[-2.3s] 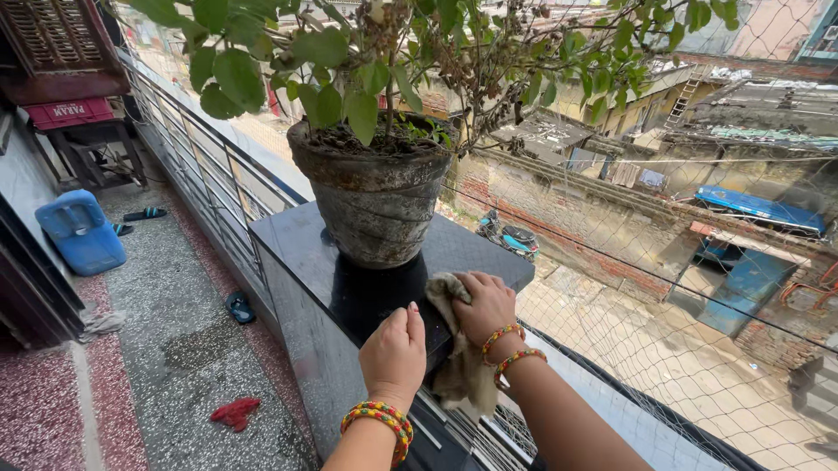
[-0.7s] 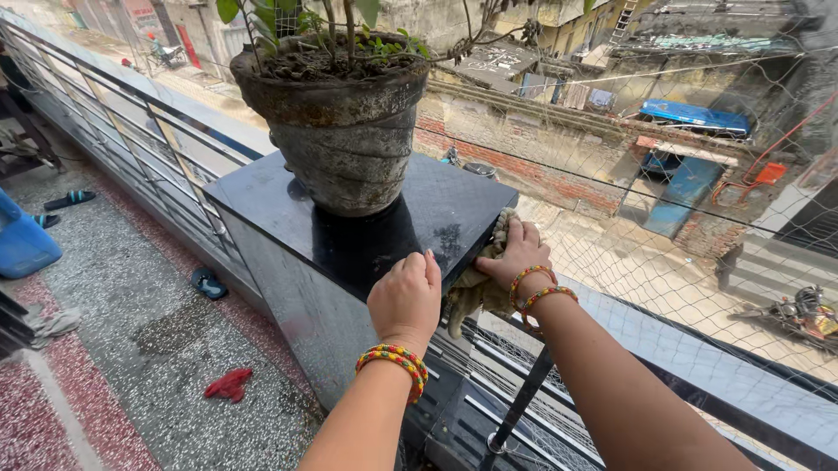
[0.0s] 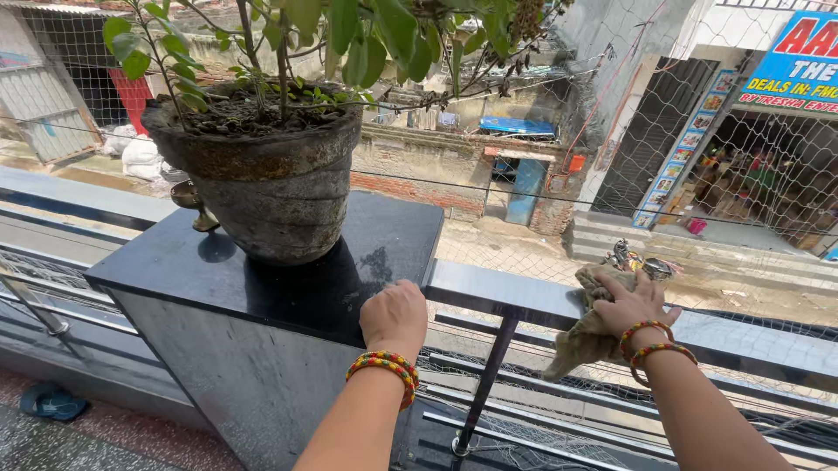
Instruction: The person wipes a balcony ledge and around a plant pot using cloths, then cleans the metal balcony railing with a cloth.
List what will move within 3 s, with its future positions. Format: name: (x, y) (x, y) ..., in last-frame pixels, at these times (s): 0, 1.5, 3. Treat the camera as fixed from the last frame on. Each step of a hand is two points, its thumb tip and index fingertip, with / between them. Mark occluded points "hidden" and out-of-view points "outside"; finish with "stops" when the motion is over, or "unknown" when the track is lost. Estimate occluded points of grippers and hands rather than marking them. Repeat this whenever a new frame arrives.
khaki cleaning cloth: (592, 321) (565, 307) (502, 302)
left hand: (405, 292)/(400, 300) (415, 289)/(391, 298) (477, 335)/(474, 330)
right hand: (598, 307)/(598, 276) (573, 329)/(556, 286) (506, 317)/(501, 275)

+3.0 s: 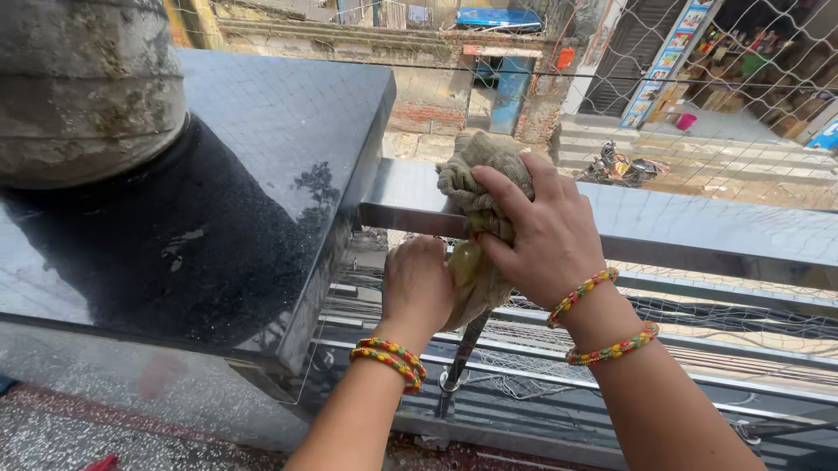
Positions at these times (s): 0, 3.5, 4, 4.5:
khaki cleaning cloth: (479, 216) (519, 287) (494, 332) (576, 209)
right hand: (486, 240)/(478, 171) (512, 304)/(506, 299) (499, 342)/(488, 335) (607, 191)/(614, 170)

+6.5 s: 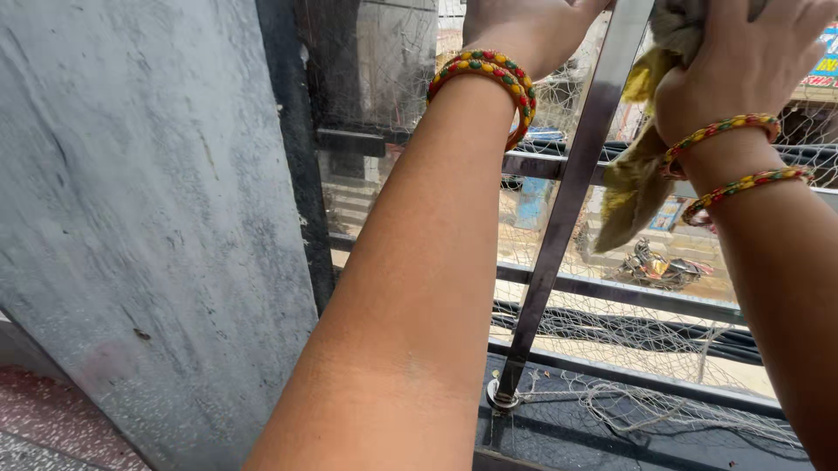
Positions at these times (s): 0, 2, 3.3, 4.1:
khaki cleaning cloth: (651, 124) (343, 215) (418, 87) hidden
right hand: (714, 70)/(730, 14) (344, 275)/(352, 211) (417, 75)/(440, 25) (374, 289)/(389, 240)

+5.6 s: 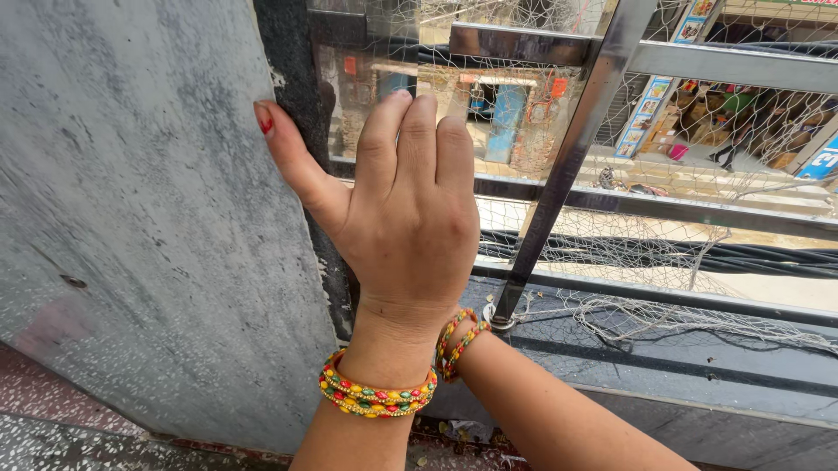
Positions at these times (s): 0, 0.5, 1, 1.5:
khaki cleaning cloth: hidden (442, 349) (481, 348) (468, 362)
left hand: (436, 133)/(439, 133) (472, 171)/(473, 152) (463, 152)/(459, 131) (459, 154)/(458, 146)
right hand: (383, 281)/(367, 272) (427, 256)/(433, 232) (481, 280)/(479, 274) (444, 300)/(441, 299)

